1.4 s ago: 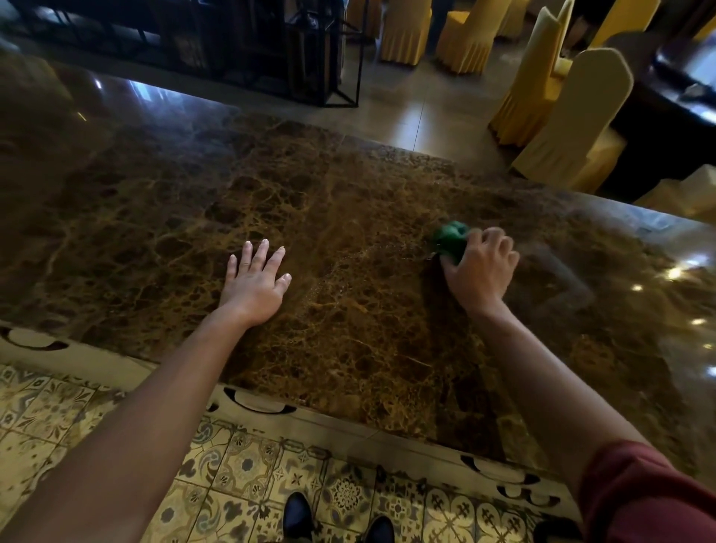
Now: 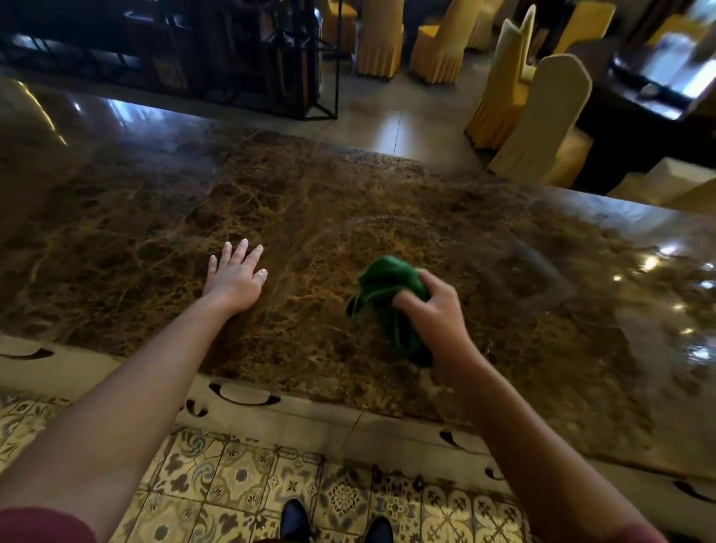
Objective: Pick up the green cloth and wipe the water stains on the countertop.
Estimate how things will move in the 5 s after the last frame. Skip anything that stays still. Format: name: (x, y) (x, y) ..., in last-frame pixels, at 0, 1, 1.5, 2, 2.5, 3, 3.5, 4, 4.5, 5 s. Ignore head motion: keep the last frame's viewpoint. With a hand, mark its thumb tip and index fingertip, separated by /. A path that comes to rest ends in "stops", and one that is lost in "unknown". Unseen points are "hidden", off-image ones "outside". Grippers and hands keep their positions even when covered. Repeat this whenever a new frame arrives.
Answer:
green cloth: (392, 302) (312, 266) (299, 356) (289, 296) (304, 248) (380, 208) (450, 188) (493, 189) (501, 233) (609, 249)
left hand: (263, 267)/(257, 245) (258, 256)/(260, 245) (265, 251)/(261, 248) (283, 295)/(271, 260) (300, 241)/(274, 218) (380, 196)/(367, 179) (472, 186)/(435, 164) (504, 186)/(481, 174) (515, 223)/(499, 221) (635, 227)/(621, 227)
right hand: (397, 297)/(393, 279) (306, 283)/(295, 257) (307, 349)/(295, 315) (289, 247)/(284, 275) (466, 307)/(484, 286) (462, 310)/(482, 287) (458, 313)/(478, 294) (465, 309)/(484, 289) (471, 306)/(483, 286) (622, 247)/(607, 236)

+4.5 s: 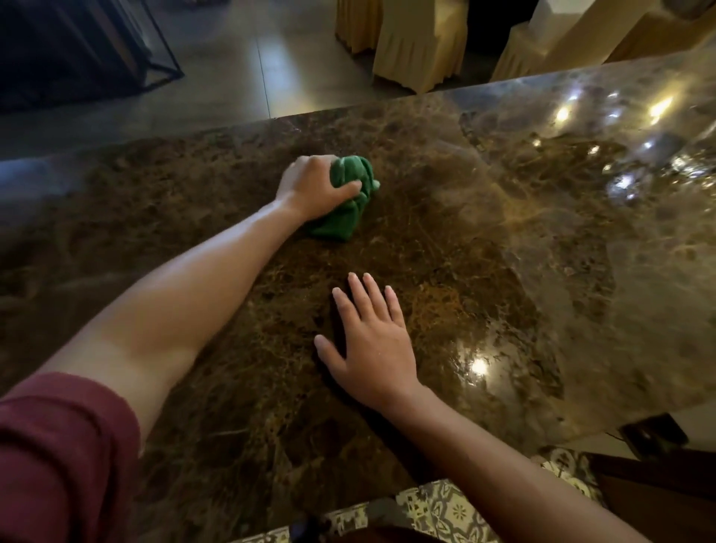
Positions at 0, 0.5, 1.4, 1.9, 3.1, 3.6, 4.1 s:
green cloth: (346, 197) (427, 226) (537, 403) outside outside (649, 158) (586, 167)
left hand: (355, 180)/(338, 182) (444, 186)/(433, 185) (476, 349)/(482, 313) (650, 395)/(657, 372) outside (629, 128)/(611, 118) (562, 144)/(532, 132)
right hand: (319, 331)/(335, 287) (436, 227)/(428, 197) (646, 390)/(596, 377) outside outside (696, 137)/(700, 124) (633, 150)/(645, 122)

